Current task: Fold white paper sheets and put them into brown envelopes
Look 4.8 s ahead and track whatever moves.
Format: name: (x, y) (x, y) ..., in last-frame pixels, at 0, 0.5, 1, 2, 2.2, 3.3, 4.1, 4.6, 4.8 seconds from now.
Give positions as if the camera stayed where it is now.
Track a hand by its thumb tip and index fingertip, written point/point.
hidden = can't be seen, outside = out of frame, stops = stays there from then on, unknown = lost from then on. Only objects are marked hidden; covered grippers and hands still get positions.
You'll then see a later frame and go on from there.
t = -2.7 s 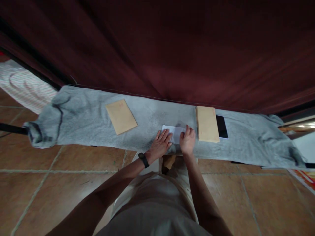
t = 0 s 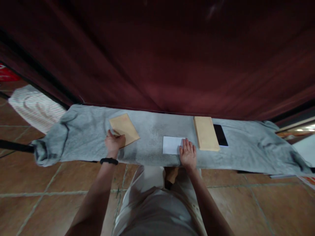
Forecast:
brown envelope: (128, 128) (130, 128) (139, 139) (140, 141) (140, 141) (140, 141) (140, 139) (147, 140) (153, 142)
right hand: (181, 148)/(184, 140) (181, 148)/(184, 140) (181, 148)/(184, 140) (175, 148)/(175, 140) (178, 147)/(179, 140) (177, 152)/(176, 144) (176, 152)/(176, 144) (177, 152)/(176, 144) (179, 151)/(177, 144)

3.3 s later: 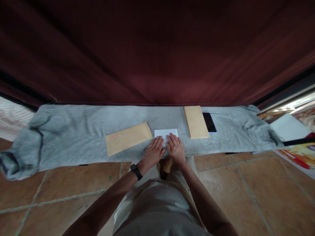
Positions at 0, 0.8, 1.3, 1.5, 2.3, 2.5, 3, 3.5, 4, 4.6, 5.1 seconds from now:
brown envelope: (129, 138) (129, 136) (137, 136) (143, 137) (141, 137) stops
left hand: (163, 150)/(164, 140) (140, 144)/(137, 127) (145, 145)/(144, 125) (150, 149)/(152, 128) (155, 146)/(157, 133) (165, 155)/(167, 144) (165, 156)/(167, 145) (164, 156)/(166, 146) (165, 157)/(166, 146) (164, 155)/(165, 145) (151, 145)/(148, 127)
right hand: (168, 145)/(167, 137) (168, 145)/(167, 136) (169, 144)/(167, 136) (171, 143)/(168, 136) (167, 141)/(166, 134) (166, 141)/(164, 134) (172, 140)/(172, 132) (165, 141)/(162, 135) (164, 138)/(161, 132) (175, 142)/(173, 135) (163, 141)/(159, 135)

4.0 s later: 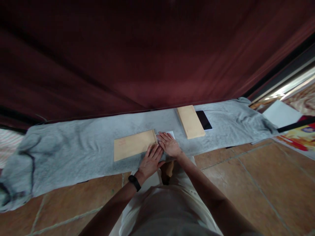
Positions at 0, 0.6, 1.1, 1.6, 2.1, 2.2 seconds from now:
left hand: (164, 162)/(164, 151) (163, 160)/(162, 149) (149, 152)/(143, 134) (146, 153)/(144, 133) stops
right hand: (160, 143)/(157, 137) (172, 145)/(169, 138) (160, 146)/(155, 140) (155, 147)/(150, 142) (153, 139)/(151, 140) (153, 140)/(151, 140)

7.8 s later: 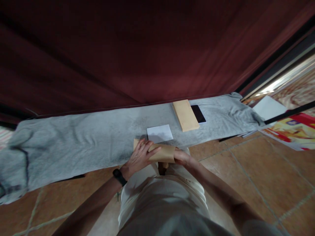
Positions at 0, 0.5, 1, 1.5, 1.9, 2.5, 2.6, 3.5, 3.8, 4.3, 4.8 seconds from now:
folded white paper sheet: (160, 134) (160, 134) (160, 134) (160, 133) (160, 133) (168, 129) (170, 130) (167, 138) (166, 138) (165, 137) (162, 141)
brown envelope: (155, 151) (150, 149) (147, 147) (137, 144) (131, 145) (133, 144) (133, 144) (134, 144) (134, 145) (136, 145) (141, 145)
left hand: (152, 158)/(160, 148) (147, 156)/(155, 144) (146, 154)/(152, 141) (140, 151)/(138, 136) (135, 152)/(131, 137) (135, 152)/(132, 136) (135, 152)/(133, 136) (136, 151)/(135, 136) (137, 152)/(136, 136) (139, 153)/(138, 136) (143, 155)/(143, 138)

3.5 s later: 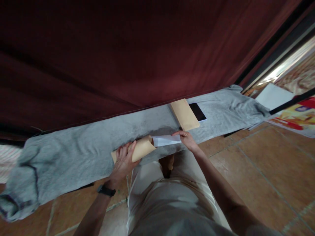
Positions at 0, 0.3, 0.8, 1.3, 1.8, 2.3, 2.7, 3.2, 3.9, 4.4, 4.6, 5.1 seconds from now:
brown envelope: (134, 150) (135, 151) (137, 150) (142, 151) (144, 151) (144, 150) (145, 148) (146, 147) (149, 135) (151, 127) (153, 127) (152, 130)
left hand: (138, 157)/(135, 142) (138, 157)/(136, 142) (141, 159)/(138, 142) (145, 160)/(143, 143) (147, 160)/(146, 143) (147, 159)/(146, 142) (147, 157)/(148, 140) (146, 156)/(148, 139) (146, 152)/(144, 147) (158, 142)/(156, 140) (155, 140)/(152, 138) (150, 141)/(147, 139)
right hand: (176, 137)/(173, 137) (177, 137)/(171, 137) (171, 138)/(174, 144) (162, 143)/(161, 148) (160, 144)/(159, 148) (163, 144)/(165, 140) (162, 145)/(162, 146) (162, 144)/(162, 146) unknown

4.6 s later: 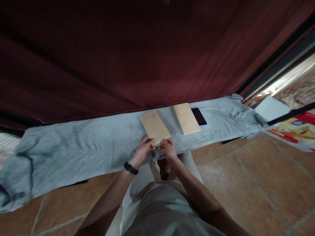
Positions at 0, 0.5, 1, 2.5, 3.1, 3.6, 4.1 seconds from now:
left hand: (156, 140)/(154, 138) (151, 141)/(148, 139) (147, 140)/(147, 134) (161, 133)/(162, 126) (151, 149)/(153, 144) (150, 146)/(153, 144) (157, 155)/(158, 148)
right hand: (162, 139)/(161, 142) (167, 144)/(164, 143) (159, 149)/(156, 142) (159, 149)/(156, 142) (160, 147)/(158, 144) (161, 144)/(159, 144) (161, 144)/(159, 143)

